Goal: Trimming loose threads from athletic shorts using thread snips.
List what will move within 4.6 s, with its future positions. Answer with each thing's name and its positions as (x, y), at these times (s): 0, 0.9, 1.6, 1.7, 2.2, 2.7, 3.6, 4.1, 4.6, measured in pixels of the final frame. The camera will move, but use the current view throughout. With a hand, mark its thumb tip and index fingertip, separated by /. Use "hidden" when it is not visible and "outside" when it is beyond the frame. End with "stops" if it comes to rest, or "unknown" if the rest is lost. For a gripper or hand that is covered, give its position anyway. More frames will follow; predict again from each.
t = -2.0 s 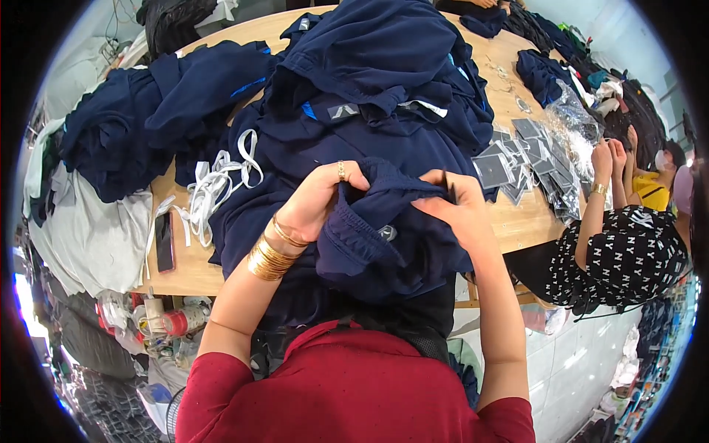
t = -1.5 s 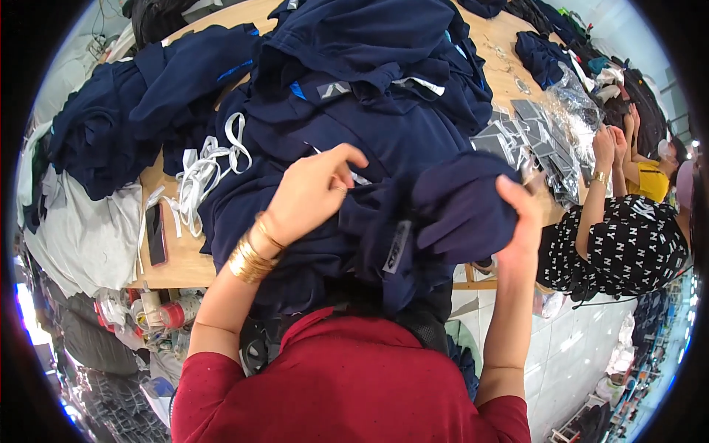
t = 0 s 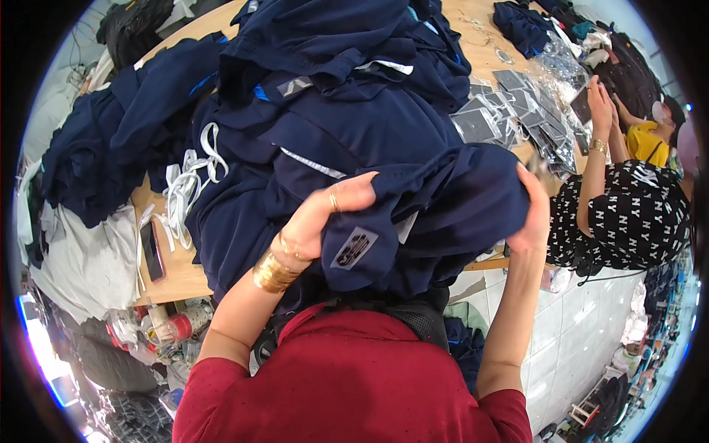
navy athletic shorts with light blue stripe: (427, 216) (387, 224) (421, 219) (387, 194) (426, 180) (408, 196) (460, 177) (460, 238) (411, 115)
blue thread snips: (537, 167) (499, 175) stops
left hand: (371, 199)/(395, 183) (367, 227)/(369, 179) (469, 299)/(467, 270) (318, 143)/(332, 133) (325, 197)/(329, 182) (290, 136)/(313, 134) (368, 45)/(369, 38) (459, 206)/(481, 174) outside
right hand: (523, 166)/(505, 158) (462, 211)/(457, 204) (423, 259)/(412, 240) (398, 227)/(386, 206) (495, 236)/(485, 209) (581, 193)/(579, 182) (600, 230)/(615, 228) (488, 235)/(504, 211) (624, 162)/(614, 145)

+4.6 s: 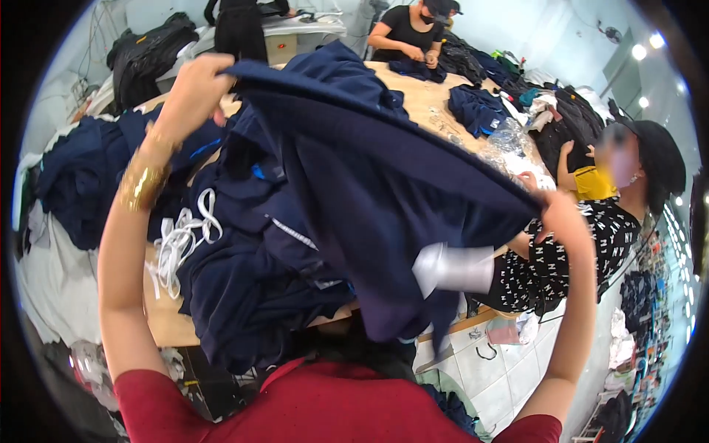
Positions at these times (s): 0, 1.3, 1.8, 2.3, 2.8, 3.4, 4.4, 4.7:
navy athletic shorts with light blue stripe: (377, 194) (309, 216) (301, 220) (306, 224) (317, 217) (317, 218) (312, 204) (310, 195)
left hand: (228, 73)/(235, 77) (241, 287)/(239, 266) (276, 264)/(287, 268) (234, 260)/(239, 262) (231, 259)/(236, 263) (187, 249)/(195, 243) (166, 148)/(163, 166) (174, 134)/(175, 153)
right hand: (547, 201)/(537, 191) (390, 290)/(390, 257) (399, 277)/(396, 264) (413, 279)/(404, 267) (408, 283)/(401, 265) (413, 273)/(410, 255) (486, 177)/(475, 171) (498, 170)/(485, 165)

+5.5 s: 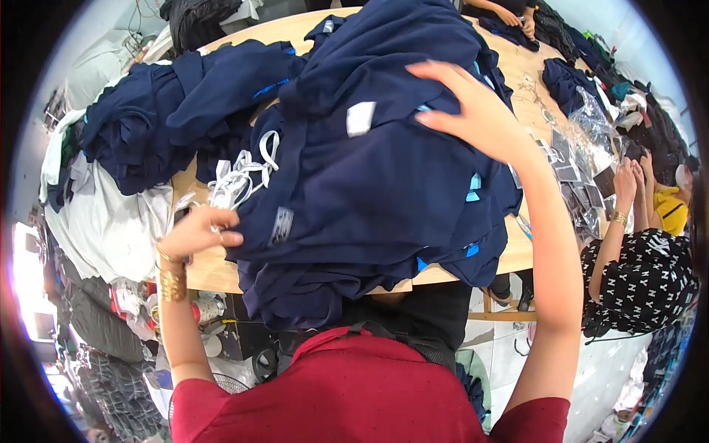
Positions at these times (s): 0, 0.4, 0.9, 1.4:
navy athletic shorts with light blue stripe: (366, 177) (372, 183) (379, 181) (381, 192)
left hand: (239, 238)/(232, 230) (265, 165)/(262, 151) (293, 143)/(285, 143) (246, 172)/(254, 165)
right hand: (432, 115)/(426, 70) (480, 167)/(491, 151) (525, 142)/(521, 139) (503, 200)/(507, 187)

